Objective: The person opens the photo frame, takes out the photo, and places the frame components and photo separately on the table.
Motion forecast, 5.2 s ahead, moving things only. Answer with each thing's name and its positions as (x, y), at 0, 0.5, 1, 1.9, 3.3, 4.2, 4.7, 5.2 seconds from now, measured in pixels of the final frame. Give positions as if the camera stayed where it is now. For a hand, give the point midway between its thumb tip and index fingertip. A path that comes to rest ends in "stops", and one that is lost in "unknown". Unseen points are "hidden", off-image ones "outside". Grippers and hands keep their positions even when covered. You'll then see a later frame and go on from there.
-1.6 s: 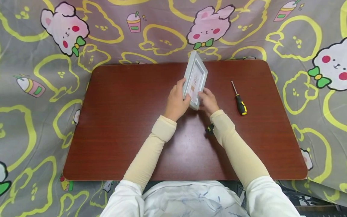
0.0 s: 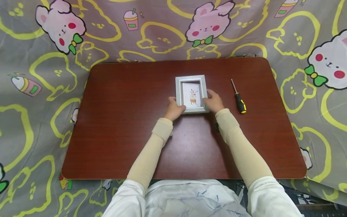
silver-white picture frame: (192, 94) (191, 95) (180, 86) (157, 79) stops
white photo with deer drawing: (192, 95) (192, 95) (192, 95) (192, 95) (190, 94) (187, 106) (162, 115) (160, 114)
clear glass pane: (192, 95) (192, 95) (192, 95) (192, 95) (192, 95) (188, 106) (163, 115) (161, 114)
brown cardboard backing board: hidden hidden (185, 108) (185, 108) (188, 102) (185, 113) (160, 121) (157, 119)
left hand: (180, 103) (180, 102) (171, 98) (149, 89) (175, 99) (177, 109) (152, 118) (149, 116)
right hand: (205, 94) (205, 93) (193, 90) (166, 86) (199, 98) (192, 116) (167, 127) (167, 124)

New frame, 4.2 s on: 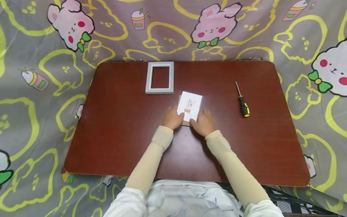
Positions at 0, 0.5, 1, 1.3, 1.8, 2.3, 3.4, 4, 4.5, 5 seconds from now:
white photo with deer drawing: (190, 107) (164, 115) (162, 113) (169, 109) (186, 100) (195, 85) (195, 78) stops
clear glass pane: (191, 107) (166, 115) (163, 113) (172, 109) (189, 101) (196, 86) (196, 77) (196, 73) (196, 72) (197, 76)
brown cardboard backing board: (188, 113) (163, 121) (160, 119) stops
left hand: (180, 110) (155, 117) (151, 116) (159, 113) (173, 104) (181, 91) (185, 82) (186, 81) (188, 81) (188, 86)
right hand: (195, 117) (170, 127) (170, 124) (178, 116) (196, 106) (204, 91) (204, 81) (203, 78) (204, 80) (203, 84)

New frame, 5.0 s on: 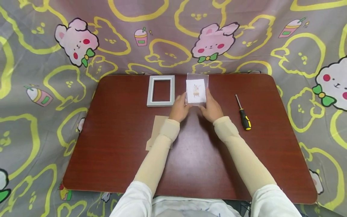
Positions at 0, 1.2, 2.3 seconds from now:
clear glass pane: (197, 89) (198, 121) (199, 129)
left hand: (188, 98) (191, 132) (190, 139)
right hand: (203, 96) (206, 128) (204, 137)

